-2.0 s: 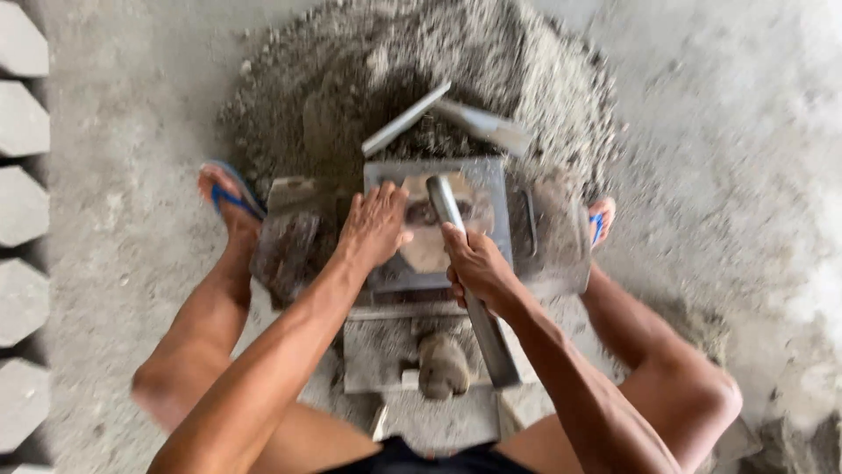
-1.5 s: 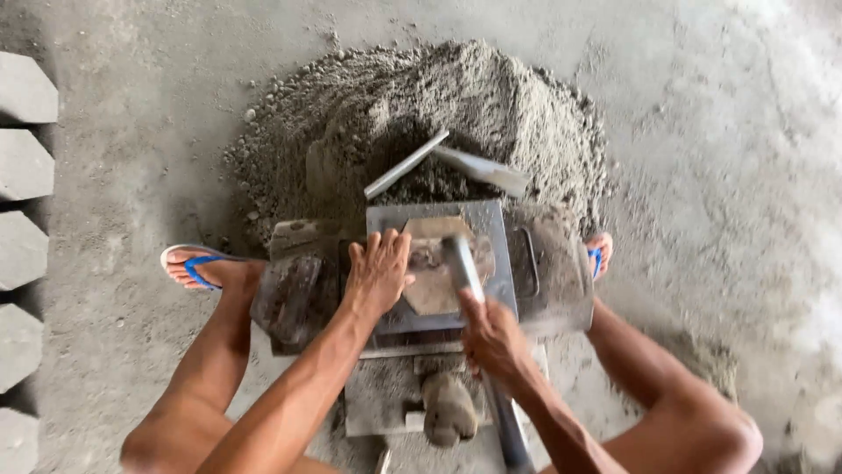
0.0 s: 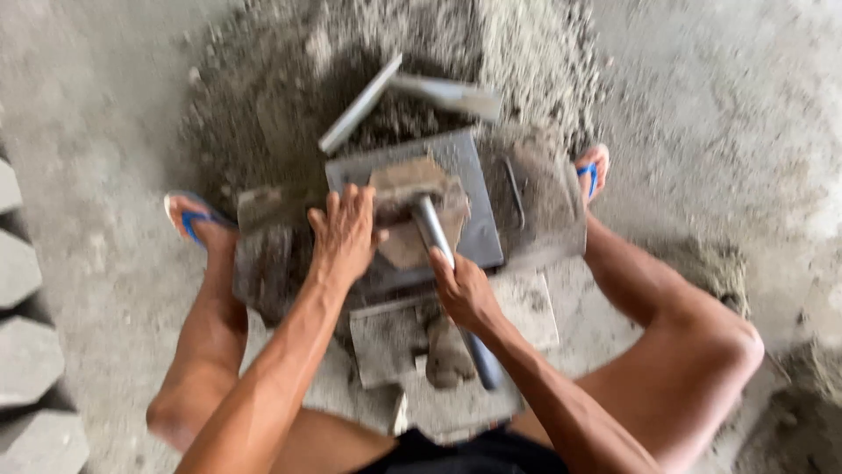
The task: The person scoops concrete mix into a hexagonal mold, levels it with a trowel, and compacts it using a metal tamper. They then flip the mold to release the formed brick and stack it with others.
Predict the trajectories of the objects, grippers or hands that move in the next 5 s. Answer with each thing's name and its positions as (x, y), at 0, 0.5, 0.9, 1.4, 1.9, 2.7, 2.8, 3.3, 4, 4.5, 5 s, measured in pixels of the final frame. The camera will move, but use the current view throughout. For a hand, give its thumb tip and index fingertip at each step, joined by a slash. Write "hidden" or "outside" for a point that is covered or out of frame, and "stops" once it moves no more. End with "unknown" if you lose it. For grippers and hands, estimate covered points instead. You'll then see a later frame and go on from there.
steel pipe: (454, 290) (512, 220) (502, 233) (488, 222) stops
light wooden hexagonal press: (416, 211) (424, 206) (418, 214) outside outside hidden hidden hidden hidden hidden hidden
flat rectangular metal trowel plate: (736, 296) (736, 296) hidden hidden hidden hidden hidden (716, 322) (627, 343) (776, 336) (671, 195)
left hand: (381, 234)/(367, 200) (435, 225)/(419, 187) (426, 226)/(410, 186) (105, 424)/(49, 411) (239, 431)/(205, 430) (452, 193)/(430, 158) (555, 186)/(551, 155) (801, 338)/(815, 328) (841, 324)/(824, 314) outside (409, 183)/(414, 160)
right hand: (440, 253)/(439, 280) (541, 237)/(535, 238) (498, 216)/(483, 180) (91, 425)/(39, 396) (120, 453)/(81, 454) (596, 183)/(587, 164) (743, 208)/(744, 187) (733, 355)/(738, 350) (642, 335)/(638, 345) (787, 350)/(798, 355) (658, 225)/(679, 215)

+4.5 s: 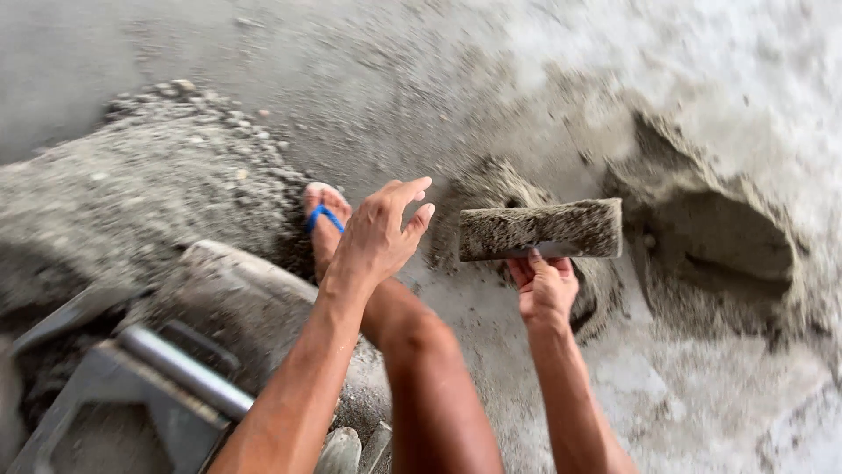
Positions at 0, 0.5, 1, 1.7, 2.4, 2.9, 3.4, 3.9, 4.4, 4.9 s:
flat rectangular metal trowel plate: (541, 230) (170, 343) outside outside outside outside outside (65, 418) (84, 443) outside
left hand: (427, 209)/(429, 186) outside outside outside outside outside outside outside outside outside
right hand: (536, 252)/(546, 247) (238, 336)/(237, 318) (33, 426)/outside outside (59, 378)/(50, 367) (101, 452)/(110, 418) outside/(84, 468) (104, 370)/(134, 354) (150, 408)/(149, 386) outside

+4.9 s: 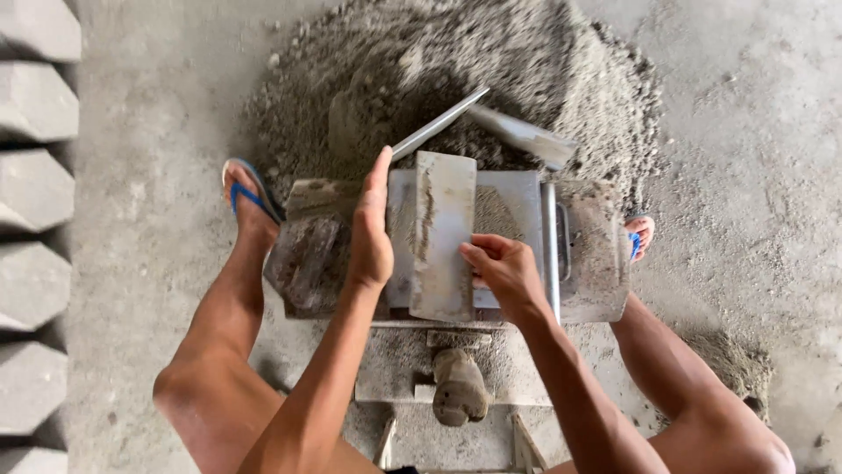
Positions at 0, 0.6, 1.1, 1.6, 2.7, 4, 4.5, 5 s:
steel pipe: (551, 270) (551, 270) (551, 270) (551, 270) (558, 272) (588, 253) (509, 241) (501, 272)
dark hexagonal metal tamper: (308, 262) (308, 262) (308, 262) (308, 262) (358, 235) (481, 228) (463, 242) (467, 241)
flat rectangular metal trowel plate: (443, 237) outside hidden hidden hidden hidden hidden hidden
left hand: (381, 187)/(396, 148) outside (742, 272)/(763, 255) (285, 216)/(309, 174) (392, 234)/(362, 215) (527, 250)/(512, 191) (470, 300)/(439, 210) (472, 296)/(437, 207)
right hand: (470, 245)/(472, 240) outside (818, 317)/(823, 304) (364, 225)/(356, 183) (574, 274)/(571, 275) (592, 253)/(596, 228) (501, 219)/(492, 243) (501, 250)/(492, 271)

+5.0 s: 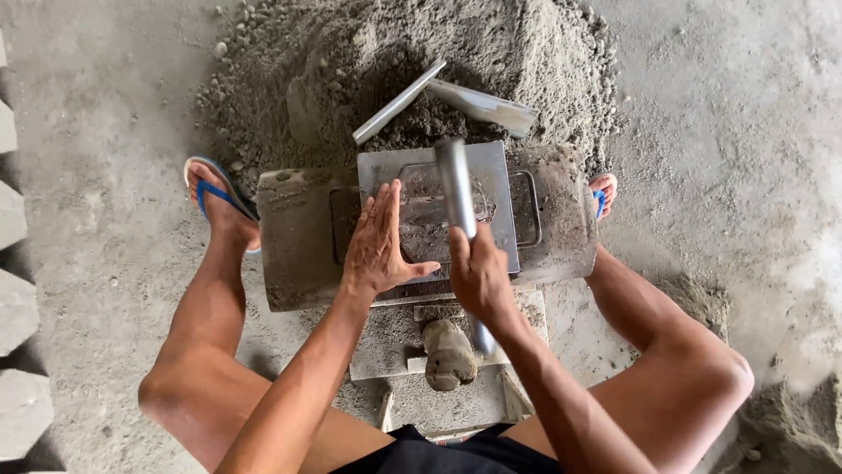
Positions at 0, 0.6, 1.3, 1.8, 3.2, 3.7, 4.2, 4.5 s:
steel pipe: (464, 240) (468, 245) (456, 253) (464, 232) (478, 250) (464, 253) (509, 254) (597, 197)
left hand: (441, 266)/(398, 183) (446, 266)/(403, 181) (439, 265)/(396, 184) (442, 265)/(400, 185) (449, 265)/(405, 183) (451, 267)/(406, 181) (434, 246)/(391, 175) (334, 181)/(334, 190)
right hand: (461, 218)/(457, 240) (457, 217)/(451, 250) (449, 222)/(448, 243) (457, 214)/(450, 241) (473, 222)/(464, 255) (460, 225)/(451, 260) (506, 218)/(495, 255) (584, 194)/(599, 215)

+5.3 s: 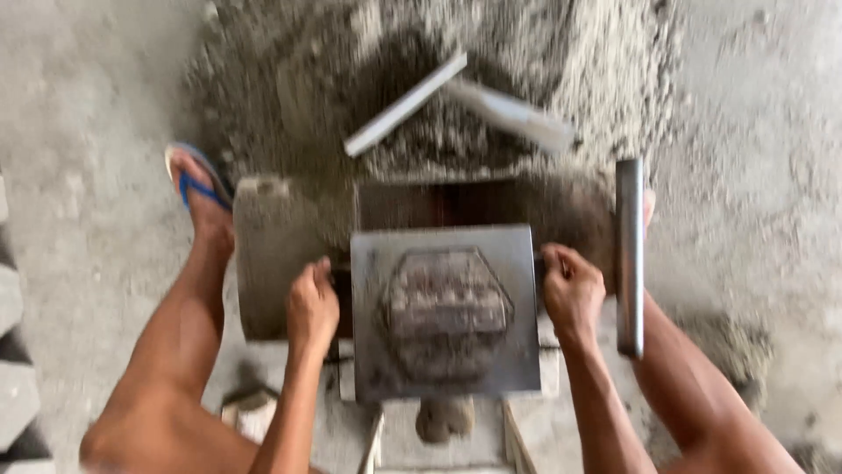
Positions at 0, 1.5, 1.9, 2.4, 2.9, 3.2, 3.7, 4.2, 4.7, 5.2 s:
dark hexagonal metal tamper: (445, 313) (462, 437) (464, 440) (460, 447) (261, 257) (270, 273) (267, 286) (267, 286) hidden hidden
square steel mold with hexagonal cavity: (445, 313) (444, 349) (444, 349) (444, 349) (444, 349) (444, 349) (444, 349) (444, 349) (444, 349) hidden
hexagonal concrete brick: hidden (442, 456) (442, 456) (442, 456) (442, 456) (442, 456) (458, 438) (424, 431) hidden hidden
left hand: (320, 253)/(332, 267) (371, 357)/(375, 361) outside/(473, 453) outside/(467, 452) (289, 263)/(256, 265) (288, 272)/(250, 271) (362, 384)/(416, 374) (294, 375)/(361, 340) unknown
right hand: (549, 241)/(545, 236) (565, 378)/(557, 357) outside/(545, 466) outside (298, 255)/(265, 208) (323, 280)/(295, 234) (544, 386)/(511, 367) (513, 364)/(463, 328) unknown

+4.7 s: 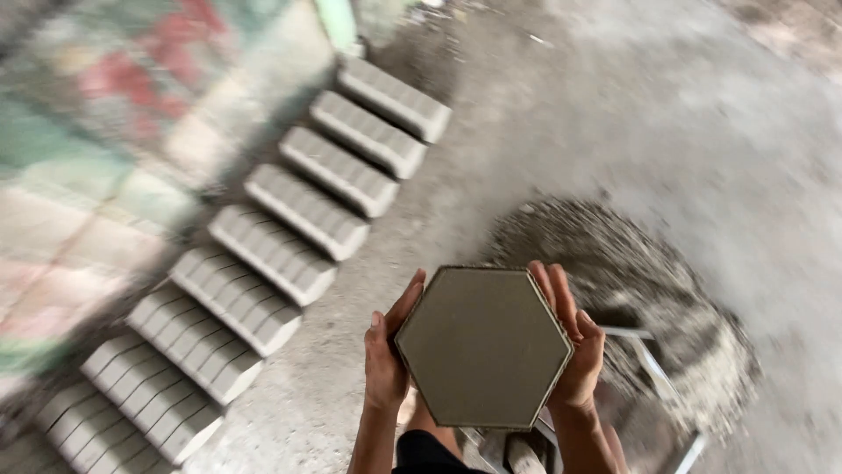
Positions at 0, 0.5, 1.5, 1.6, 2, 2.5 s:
hexagonal concrete brick: (482, 346) (93, 379) outside outside outside outside
left hand: (378, 312)/(424, 285) (2, 458)/(39, 401) outside outside outside outside
right hand: (579, 312)/(537, 272) (175, 290)/(146, 287) outside outside outside outside

